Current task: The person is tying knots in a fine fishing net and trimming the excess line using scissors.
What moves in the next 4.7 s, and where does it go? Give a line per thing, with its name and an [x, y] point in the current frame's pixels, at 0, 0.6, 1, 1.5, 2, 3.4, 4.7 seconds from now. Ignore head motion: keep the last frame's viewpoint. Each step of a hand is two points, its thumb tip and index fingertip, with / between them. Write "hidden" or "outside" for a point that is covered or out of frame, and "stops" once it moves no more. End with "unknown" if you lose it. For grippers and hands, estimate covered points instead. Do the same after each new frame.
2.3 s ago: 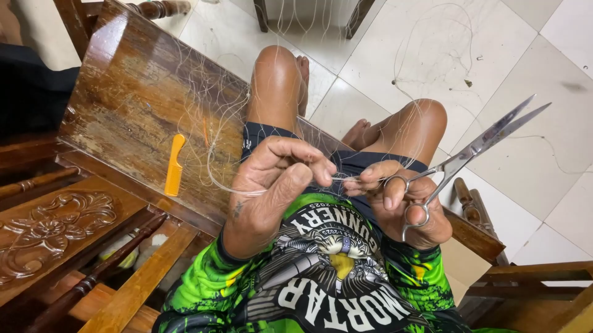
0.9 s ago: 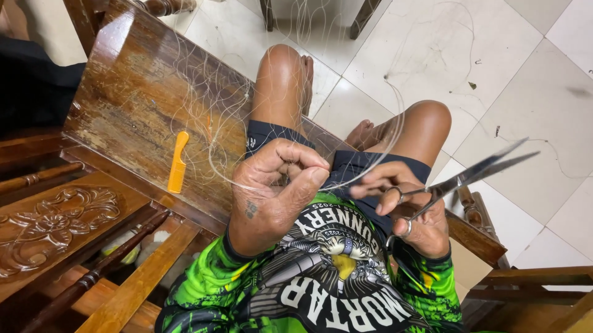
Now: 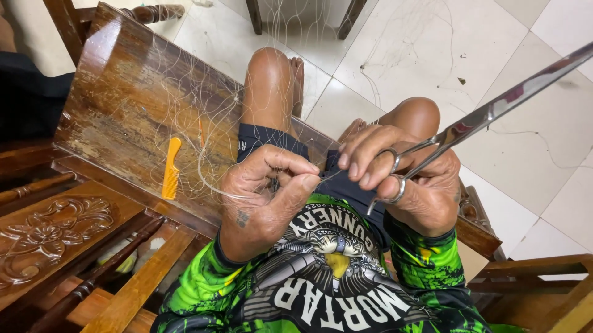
metal scissors: [459, 130] [437, 168] [394, 157] [439, 169] [408, 155] [424, 150] [491, 152]
fine clear fishing net: [215, 139] [211, 142] [212, 144] [209, 140] [207, 143] [217, 133] [225, 126]
left hand: [312, 173]/[311, 173] [312, 170]/[309, 170] [317, 175]/[315, 174] [292, 172]/[315, 161] [292, 172]/[308, 152] [333, 176]/[337, 156] [328, 185]/[316, 181]
right hand: [384, 189]/[365, 188] [353, 172]/[342, 162] [335, 174]/[334, 170] [359, 183]/[352, 171] [335, 188]/[318, 144] [365, 183]/[352, 183] [399, 179]/[411, 162]

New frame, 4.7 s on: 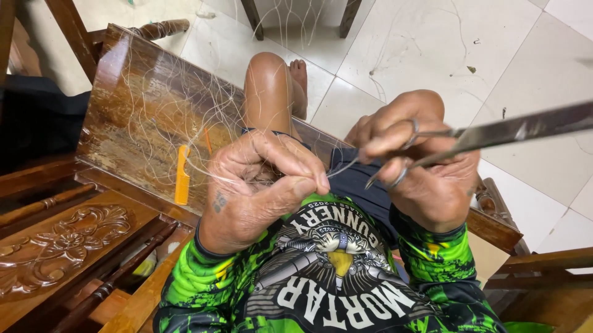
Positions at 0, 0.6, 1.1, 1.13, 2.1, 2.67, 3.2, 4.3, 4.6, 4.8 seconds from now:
metal scissors: [473, 139] [407, 137] [450, 152] [449, 162] [344, 186] [343, 185] [341, 197] [333, 210] [355, 207] [377, 186]
fine clear fishing net: [208, 130] [210, 128] [203, 123] [202, 123] [186, 126] [186, 139] [188, 145] [190, 149] [189, 144] [192, 142]
left hand: [312, 181]/[300, 177] [315, 173]/[307, 177] [308, 178]/[296, 176] [310, 177]/[297, 177] [276, 189]/[260, 184] [301, 190]/[292, 197] [312, 200]/[297, 206] [307, 174]/[298, 184] [304, 170]/[292, 175] [311, 176]/[301, 178]
right hand: [384, 172]/[393, 153] [349, 154]/[338, 157] [379, 173]/[375, 160] [374, 176]/[367, 162] [344, 219]/[339, 199] [344, 213]/[338, 190] [350, 228]/[349, 211] [338, 253]/[330, 235] [339, 239]/[349, 216] [352, 204]/[344, 199]

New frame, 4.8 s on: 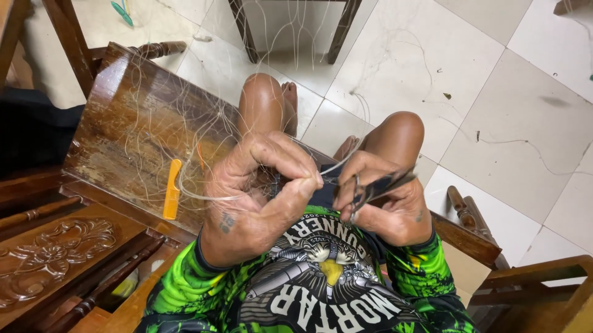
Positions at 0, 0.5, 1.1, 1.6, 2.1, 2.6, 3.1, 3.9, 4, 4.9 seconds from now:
metal scissors: [369, 191] [371, 197] [331, 213] [364, 210] [451, 178] [439, 184] [441, 199] [466, 214] [466, 214] [458, 215]
fine clear fishing net: [206, 143] [213, 140] [195, 139] [198, 147] [193, 154] [200, 154] [211, 160] [216, 164] [216, 163] [230, 142]
left hand: [312, 177]/[303, 178] [325, 194]/[335, 155] [288, 171]/[295, 174] [269, 170]/[277, 167] [278, 170]/[293, 160] [288, 176]/[293, 152] [288, 170]/[293, 168] [295, 201]/[300, 184] [292, 196]/[301, 184] [287, 186]/[289, 187]
right hand: [346, 209]/[338, 205] [343, 219]/[338, 218] [330, 233]/[322, 215] [349, 238]/[343, 229] [392, 220]/[380, 215] [387, 221]/[374, 216] [389, 231]/[379, 226] [412, 249]/[396, 240] [410, 248]/[396, 241] [397, 236]/[388, 235]

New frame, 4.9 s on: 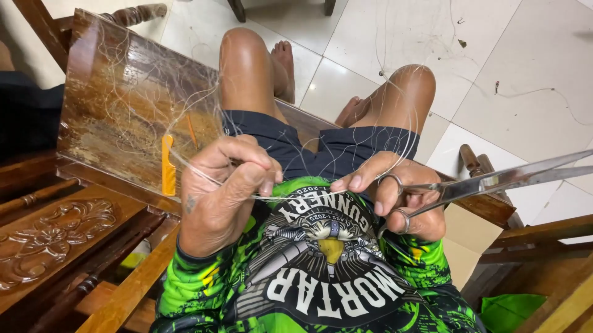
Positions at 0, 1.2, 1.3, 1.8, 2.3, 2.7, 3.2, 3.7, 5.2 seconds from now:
metal scissors: [463, 189] [442, 159] [447, 160] [425, 165] [426, 174] [428, 170] [409, 171] [405, 190] [370, 157]
fine clear fishing net: [190, 120] [174, 118] [180, 117] [210, 118] [202, 123] [182, 126] [171, 122] [164, 117] [171, 133]
left hand: [260, 168]/[265, 167] [244, 198]/[251, 195] [245, 193]/[253, 189] [292, 182]/[306, 141] [296, 161]/[299, 161] [268, 163]/[275, 162] [246, 164]/[255, 167] [219, 165]/[225, 167] [307, 168]/[307, 167]
right hand: [392, 215]/[382, 213] [371, 203]/[356, 206] [374, 203]/[359, 205] [361, 204]/[349, 202] [355, 207]/[346, 208] [358, 204]/[348, 206] [351, 198]/[341, 195] [355, 212]/[356, 196] [326, 161]/[322, 152]

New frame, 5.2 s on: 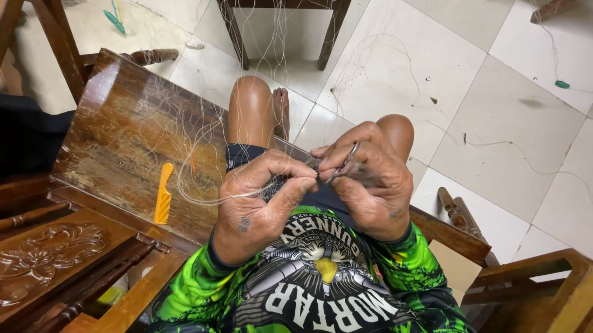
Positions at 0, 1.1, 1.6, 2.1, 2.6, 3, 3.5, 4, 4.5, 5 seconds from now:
metal scissors: [361, 170] [378, 182] [355, 195] [377, 189] [366, 185] [372, 164] [354, 157] [403, 168] [395, 156] [421, 163]
fine clear fishing net: [204, 143] [202, 143] [203, 141] [197, 144] [194, 149] [186, 154] [183, 146] [185, 143] [199, 142] [188, 147]
left hand: [311, 178]/[310, 179] [283, 179]/[288, 175] [279, 180]/[284, 174] [289, 187]/[296, 182] [300, 196]/[303, 190] [290, 177]/[294, 174] [284, 176]/[291, 179] [298, 179]/[297, 174] [304, 186]/[312, 184] [267, 173]/[277, 174]
right hand: [327, 172]/[324, 165] [322, 192]/[318, 148] [325, 202]/[316, 198] [330, 194]/[334, 185] [324, 194]/[307, 147] [332, 195]/[322, 197] [318, 194]/[313, 191] [344, 194]/[334, 185] [341, 195]/[318, 177] [361, 201]/[347, 190]

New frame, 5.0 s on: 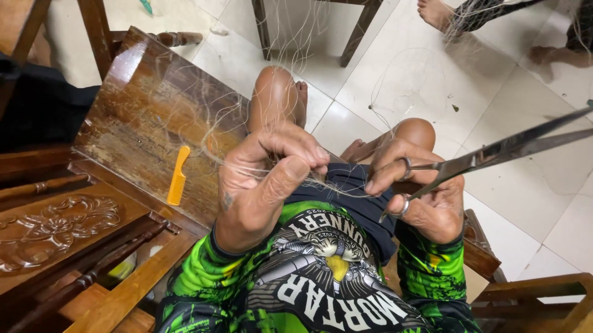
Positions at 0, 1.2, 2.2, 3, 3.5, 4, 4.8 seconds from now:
metal scissors: [456, 167] [473, 170] [464, 183] [496, 190] [456, 151] [506, 164] [460, 170]
fine clear fishing net: [222, 130] [222, 122] [242, 117] [230, 114] [234, 115] [227, 117] [228, 123]
left hand: [302, 162]/[310, 164] [273, 153]/[307, 139] [296, 164]/[307, 172] [298, 138]/[324, 135] [316, 148]/[336, 149] [302, 143]/[325, 129] [308, 159]/[333, 147]
right hand: [388, 201]/[373, 189] [404, 203]/[396, 204] [368, 203]/[345, 174] [398, 219]/[371, 193] [371, 189]/[351, 170] [416, 198]/[384, 171] [376, 195]/[353, 169]

